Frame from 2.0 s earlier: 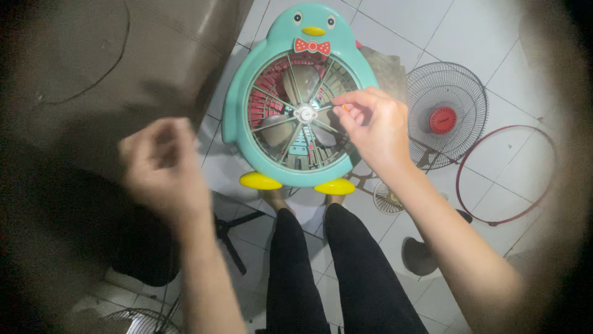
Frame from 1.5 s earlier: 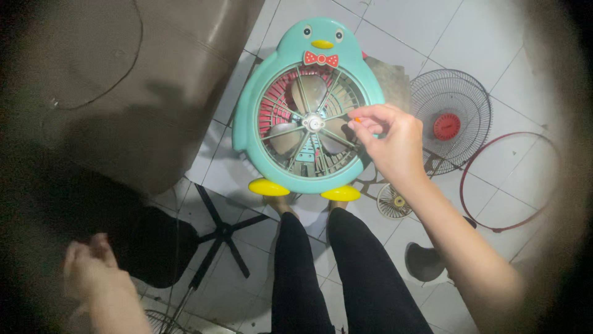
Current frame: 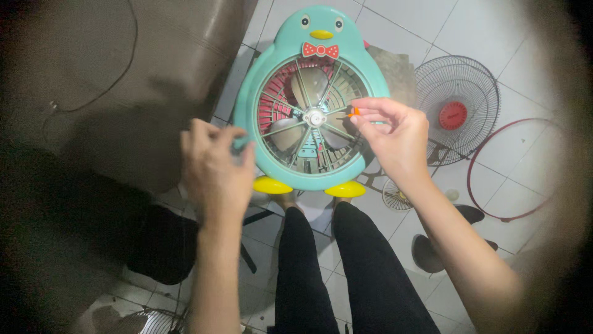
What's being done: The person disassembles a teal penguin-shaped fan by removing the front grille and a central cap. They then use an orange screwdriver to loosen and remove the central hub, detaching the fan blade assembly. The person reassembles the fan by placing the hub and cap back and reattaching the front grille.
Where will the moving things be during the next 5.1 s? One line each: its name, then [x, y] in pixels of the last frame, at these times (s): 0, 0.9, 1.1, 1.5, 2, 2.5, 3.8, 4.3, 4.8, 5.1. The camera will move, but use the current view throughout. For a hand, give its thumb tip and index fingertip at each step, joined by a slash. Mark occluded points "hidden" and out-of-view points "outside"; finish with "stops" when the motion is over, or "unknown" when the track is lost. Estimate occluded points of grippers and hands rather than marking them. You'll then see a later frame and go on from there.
small orange screwdriver: [353, 112] [355, 115] [356, 115] [349, 113] [353, 113] [353, 114] [276, 298] outside outside outside
translucent grey fan blade with teal hub: [313, 114] [310, 114] [309, 114] [313, 114] [315, 114] [319, 87] stops
dark tangled scrap of debris: hidden hidden hidden hidden hidden hidden [251, 326] outside hidden hidden
left hand: [251, 150]/[241, 139] [292, 144]/[286, 144] [295, 145]/[288, 145] [303, 145]/[296, 145] [292, 140]/[288, 136] [278, 133]/[281, 130] outside/[245, 324] outside outside outside
right hand: [355, 120]/[354, 103] [356, 121]/[356, 105] [357, 120]/[355, 104] [351, 117]/[348, 103] [355, 118]/[354, 103] [355, 118]/[352, 104] [284, 303]/[271, 292] outside outside outside

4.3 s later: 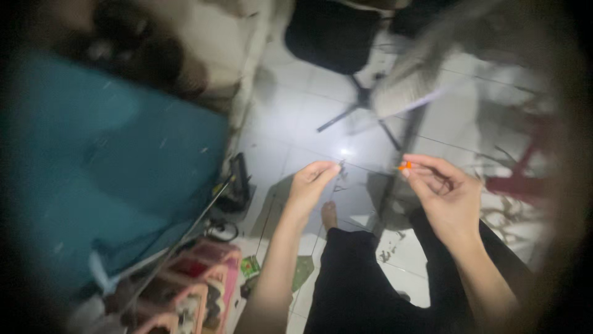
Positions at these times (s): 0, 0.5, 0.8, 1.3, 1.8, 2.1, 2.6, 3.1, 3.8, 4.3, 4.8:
small orange screwdriver: [406, 167] [344, 191] [391, 199] outside outside outside outside outside outside hidden hidden
left hand: [337, 171]/[338, 169] [181, 195]/[173, 194] [206, 223]/[195, 211] [533, 216]/[539, 210] outside outside outside outside outside outside outside
right hand: [407, 174]/[408, 156] [347, 197]/[344, 182] [393, 206]/[393, 188] outside outside outside outside outside outside outside outside

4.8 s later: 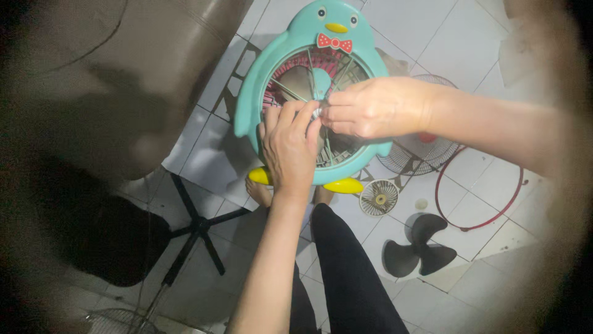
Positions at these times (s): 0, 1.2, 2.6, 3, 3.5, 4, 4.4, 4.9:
left hand: [320, 121]/[314, 103] [332, 124]/[331, 114] [329, 124]/[332, 113] [331, 123]/[331, 113] [334, 124]/[334, 115] [334, 125]/[333, 112] [332, 124]/[332, 118] [334, 120]/[334, 114]
right hand: [353, 123]/[334, 122] [333, 123]/[339, 114] [339, 121]/[345, 130] [350, 125]/[341, 111] [348, 103]/[354, 128] [339, 126]/[342, 117] [362, 119]/[354, 109] [337, 117]/[340, 134]

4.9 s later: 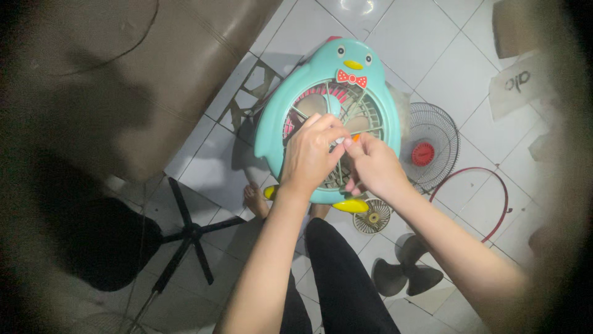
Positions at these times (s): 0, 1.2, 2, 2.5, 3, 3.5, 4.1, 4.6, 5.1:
small orange screwdriver: [356, 138] hidden [350, 149] [349, 139] [348, 142] [347, 139] [348, 136] [351, 138] [356, 140]
right hand: [347, 140]/[348, 155] [354, 142]/[349, 129] [376, 157]/[353, 144] [349, 144]/[354, 140] [354, 150]/[349, 136] [354, 144]/[358, 136] [346, 142]/[354, 138] [345, 139]/[351, 133] [358, 146]/[355, 132]

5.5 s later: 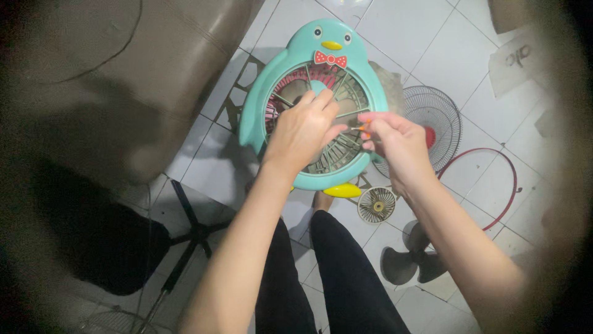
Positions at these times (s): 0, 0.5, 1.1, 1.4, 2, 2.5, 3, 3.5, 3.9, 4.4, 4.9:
small orange screwdriver: [362, 128] [345, 131] [346, 131] [346, 132] hidden hidden hidden hidden [404, 98] [326, 110] [321, 116]
small dark clump of debris: hidden hidden hidden hidden hidden [335, 113] [388, 111] hidden hidden hidden hidden
left hand: [340, 129]/[331, 117] [324, 130]/[333, 102] [323, 129]/[331, 105] [323, 128]/[331, 104] [323, 127]/[330, 104] [322, 128]/[328, 103] [319, 129]/[324, 105] [320, 129]/[324, 108] [321, 128]/[323, 101] [306, 134]/[301, 120] [309, 130]/[305, 120]
right hand: [371, 125]/[361, 118] [331, 127]/[337, 119] [332, 128]/[334, 117] [334, 130]/[336, 115] [337, 135]/[333, 122] [352, 132]/[332, 124] [392, 109]/[395, 105] [381, 119]/[383, 109] [400, 103]/[404, 91] [330, 114]/[327, 102] [325, 121]/[323, 110]

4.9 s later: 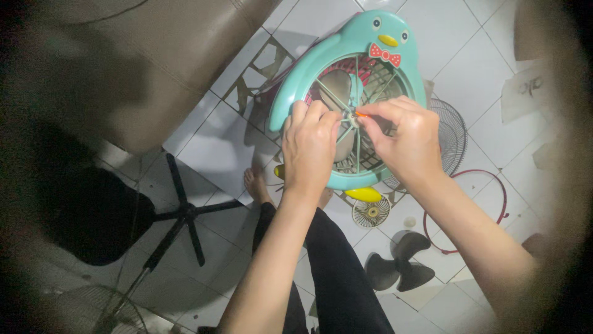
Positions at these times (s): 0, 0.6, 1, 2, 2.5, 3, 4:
left hand: [341, 127]/[340, 116] [340, 125]/[341, 117] [338, 126]/[339, 116] [341, 121]/[340, 117] [354, 123]/[357, 111] [352, 123]/[352, 115] [348, 122]/[349, 112]
right hand: [362, 120]/[363, 109] [363, 120]/[364, 110] [364, 119]/[364, 109] [365, 121]/[358, 117] [363, 128]/[356, 116] [354, 113]/[368, 112] [374, 130]/[350, 114]

